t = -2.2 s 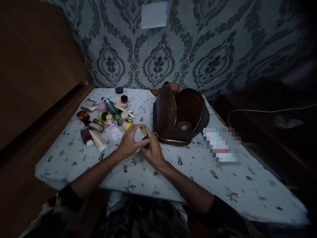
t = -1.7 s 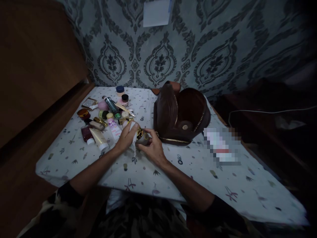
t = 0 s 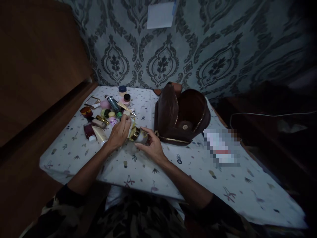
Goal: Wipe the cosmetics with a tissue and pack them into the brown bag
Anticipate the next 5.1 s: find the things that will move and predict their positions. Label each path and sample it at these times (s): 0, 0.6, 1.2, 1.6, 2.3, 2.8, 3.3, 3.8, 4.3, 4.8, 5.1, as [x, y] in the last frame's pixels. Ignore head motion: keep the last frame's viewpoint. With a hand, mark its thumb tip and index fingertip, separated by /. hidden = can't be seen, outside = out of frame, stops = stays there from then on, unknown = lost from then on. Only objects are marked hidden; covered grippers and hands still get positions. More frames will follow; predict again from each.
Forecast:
frosted glass jar with gold lid: [139, 136] [135, 141] [136, 139] [133, 141] [139, 136] [139, 136] [139, 139] [137, 142] [135, 140] [138, 139] [139, 138]
white tissue: [129, 124] [122, 137] [121, 141] [122, 136] [127, 136] [125, 137] [126, 137] [125, 136] [123, 140] [126, 139] [127, 138]
left hand: [130, 120]/[131, 124] [131, 132]/[132, 134] [130, 137]/[130, 140] [125, 132]/[131, 132] [126, 140]/[136, 140] [124, 139]/[132, 144] [126, 138]/[132, 146] [127, 135]/[131, 137] [126, 133]/[129, 129] [128, 134]/[128, 128] [130, 136]/[132, 131]
right hand: [134, 144]/[139, 128] [132, 149]/[134, 134] [132, 147]/[136, 133] [131, 150]/[133, 135] [135, 141]/[139, 134] [143, 136]/[138, 135] [143, 133]/[137, 135] [140, 138]/[136, 137] [139, 142]/[135, 134] [138, 142]/[137, 132] [138, 141]/[139, 131]

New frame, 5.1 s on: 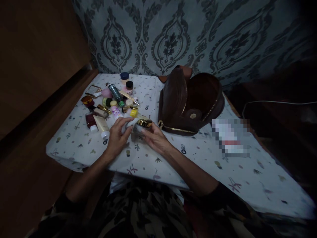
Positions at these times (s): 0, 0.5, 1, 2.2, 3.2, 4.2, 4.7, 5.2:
frosted glass jar with gold lid: [142, 127] [141, 126] [140, 125] [146, 120] [175, 92] hidden hidden [186, 107]
white tissue: [129, 127] [133, 124] [132, 122] [144, 133] [136, 137] [137, 138] [136, 138] [127, 137]
left hand: [133, 125]/[134, 120] [144, 133]/[136, 117] [142, 134]/[136, 116] [150, 144]/[149, 145] [138, 125]/[136, 122] [139, 132]/[138, 129] [139, 131]/[139, 128] [129, 127]/[131, 124]
right hand: [141, 130]/[142, 120] [150, 119]/[144, 118] [148, 122]/[145, 117] [154, 115]/[145, 121] [189, 94]/[179, 95] unknown

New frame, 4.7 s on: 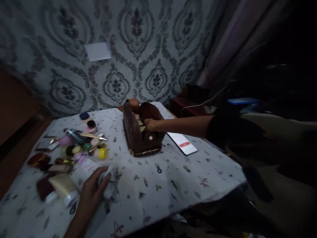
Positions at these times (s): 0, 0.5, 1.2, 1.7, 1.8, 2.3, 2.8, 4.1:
white tissue: [110, 183] [99, 188] [13, 196] [65, 178] [62, 166] [61, 168] [50, 179] [51, 176]
left hand: [111, 174]/[111, 169] [98, 175]/[101, 169] [14, 168]/[11, 184] [62, 162]/[65, 167] [65, 158]/[67, 164] [59, 155]/[60, 165] [45, 159]/[47, 168] [42, 160]/[44, 169]

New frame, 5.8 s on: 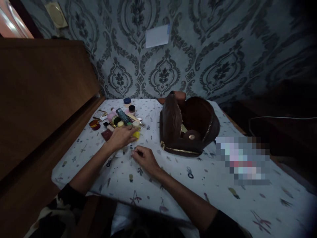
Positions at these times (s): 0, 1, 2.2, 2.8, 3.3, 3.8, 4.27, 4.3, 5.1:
white tissue: [110, 133] [134, 140] [142, 146] [138, 153] [146, 142] [144, 141] [141, 147] [140, 147] [137, 149]
small jar with yellow lid: [136, 134] [139, 144] [148, 142] [144, 145] [151, 140] [150, 139] [146, 144] [146, 145] [145, 147]
left hand: [135, 138]/[138, 130] [142, 137]/[141, 135] [148, 135]/[147, 136] [142, 132]/[144, 139] [151, 145]/[147, 130] [148, 144]/[148, 133] [144, 136]/[144, 142] [144, 136]/[144, 142] [142, 135]/[142, 143]
right hand: [133, 152]/[136, 158] [136, 150]/[139, 140] [142, 149]/[147, 138] [137, 153]/[144, 142] [149, 142]/[153, 138] [153, 141]/[151, 139] [146, 144]/[147, 140] [146, 144]/[146, 140] [140, 150]/[145, 142]

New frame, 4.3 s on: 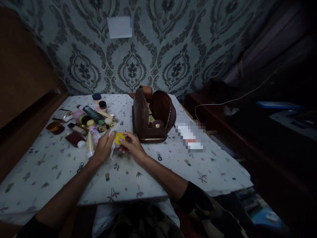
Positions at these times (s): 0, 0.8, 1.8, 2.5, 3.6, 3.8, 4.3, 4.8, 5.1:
left hand: [116, 131]/[117, 137] [113, 130]/[115, 139] [111, 129]/[118, 141] [114, 133]/[118, 140] [120, 139]/[119, 139] [118, 136]/[119, 138] [116, 135]/[120, 140] [117, 136]/[118, 143] [115, 133]/[118, 141]
right hand: [118, 139]/[119, 135] [113, 147]/[118, 137] [117, 145]/[118, 136] [117, 145]/[118, 135] [118, 148]/[118, 136] [116, 148]/[118, 139] [118, 149]/[117, 138] [121, 150]/[115, 140] [117, 148]/[116, 138]

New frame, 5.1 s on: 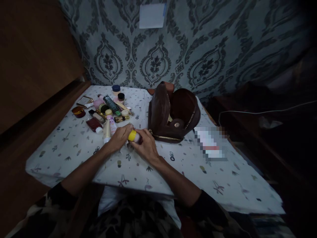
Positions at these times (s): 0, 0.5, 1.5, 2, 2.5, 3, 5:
white tissue: [127, 136] [139, 135] [167, 133] [166, 139] [164, 141] [164, 141] [162, 145]
small jar with yellow lid: [134, 136] [149, 127] [199, 99] [179, 119] hidden hidden [180, 118]
left hand: [133, 125]/[134, 133] [140, 138]/[144, 132] [175, 131]/[178, 128] [168, 138]/[177, 131] [168, 140]/[175, 132] [168, 142]/[175, 132] [165, 145]/[171, 132]
right hand: [132, 140]/[132, 130] [135, 135]/[136, 135] [194, 102]/[196, 93] [179, 124]/[178, 116] [174, 129]/[170, 123] [174, 129]/[170, 126] [184, 136]/[174, 134]

